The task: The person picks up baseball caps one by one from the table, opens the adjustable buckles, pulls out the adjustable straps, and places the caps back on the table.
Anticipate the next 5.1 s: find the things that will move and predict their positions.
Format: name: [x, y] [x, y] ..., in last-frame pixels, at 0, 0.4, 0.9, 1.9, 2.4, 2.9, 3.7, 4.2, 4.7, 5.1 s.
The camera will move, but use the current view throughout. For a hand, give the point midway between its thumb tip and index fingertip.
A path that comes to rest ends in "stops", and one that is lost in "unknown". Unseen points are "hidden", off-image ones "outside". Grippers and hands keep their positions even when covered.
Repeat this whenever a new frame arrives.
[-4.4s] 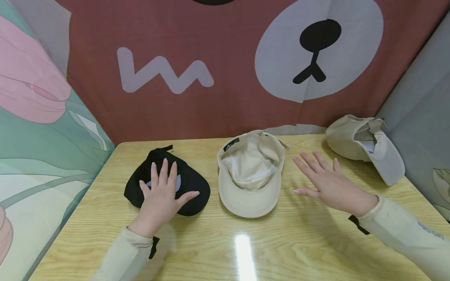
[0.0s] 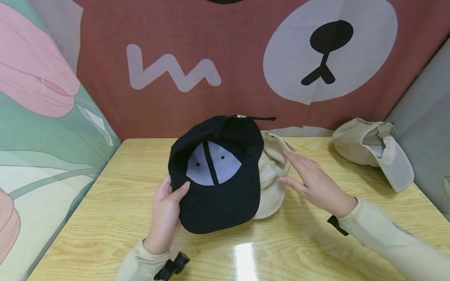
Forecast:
black baseball cap: [217, 173] [225, 175] [237, 179] [253, 181] [262, 181] [282, 178] [283, 185] [282, 190] [282, 197] [281, 205]
left hand: [188, 175] [196, 177] [206, 178] [225, 185] [236, 192] [239, 192] [262, 161] [278, 151] [282, 162] [277, 173]
right hand: [285, 167] [280, 157] [276, 148] [297, 147] [306, 140] [303, 139] [297, 143] [287, 145] [285, 154] [282, 164]

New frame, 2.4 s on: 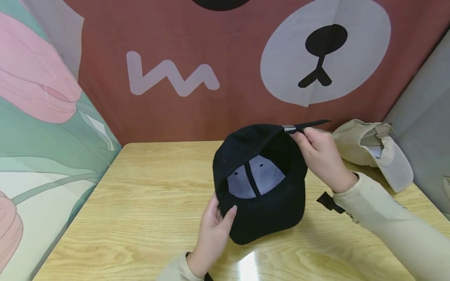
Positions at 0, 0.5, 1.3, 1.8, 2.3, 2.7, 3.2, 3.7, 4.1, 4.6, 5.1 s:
black baseball cap: [259, 182] [279, 179] [280, 186] [278, 191] [279, 198] [278, 205] [279, 208] [278, 207] [275, 198] [271, 189] [255, 179]
left hand: [234, 194] [236, 193] [258, 162] [273, 152] [278, 162] [273, 174] [274, 175] [272, 173] [269, 160] [259, 155] [248, 138]
right hand: [302, 141] [299, 140] [293, 144] [283, 146] [282, 155] [278, 165] [278, 164] [277, 160] [281, 153] [276, 147] [266, 140]

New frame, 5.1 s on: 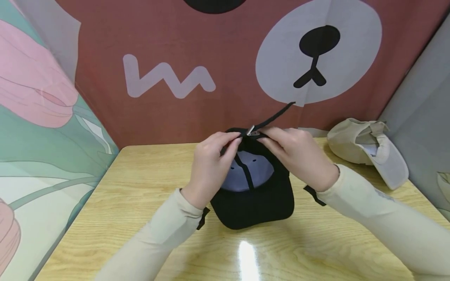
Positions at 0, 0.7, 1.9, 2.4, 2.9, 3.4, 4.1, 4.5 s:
right hand: [261, 140] [262, 139] [264, 136] [264, 136] [264, 136] [268, 136] stops

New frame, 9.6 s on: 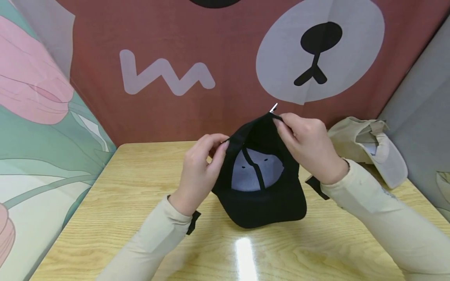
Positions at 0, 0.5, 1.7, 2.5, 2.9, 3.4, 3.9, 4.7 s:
black baseball cap: [260, 173] [260, 173] [264, 168] [264, 168] [259, 168] [250, 172] [241, 170] [235, 158]
left hand: [230, 144] [229, 145] [238, 155] [222, 163] [215, 165] [206, 160] [200, 160] [188, 159]
right hand: [282, 127] [282, 128] [287, 120] [292, 119] [289, 121] [277, 135] [279, 145] [282, 164]

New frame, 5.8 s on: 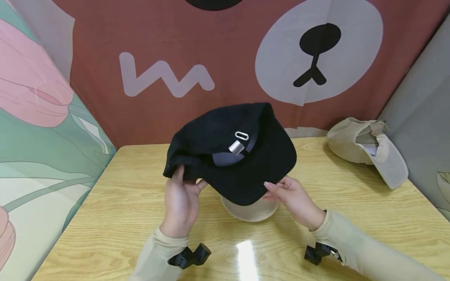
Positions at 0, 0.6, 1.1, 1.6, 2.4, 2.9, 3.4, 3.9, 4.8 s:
black baseball cap: [232, 152] [226, 147] [189, 146] [176, 166] [181, 181] stops
beige baseball cap: [250, 205] [250, 205] [250, 205] [250, 205] [250, 205] [250, 205] [250, 205] [250, 205] [252, 177]
left hand: [188, 161] [172, 161] [166, 162] [161, 165] [168, 165] [174, 166] [185, 172] [192, 175] [200, 181]
right hand: [269, 187] [261, 172] [234, 163] [201, 177] [192, 215] [207, 205] [249, 185] [279, 181] [276, 187]

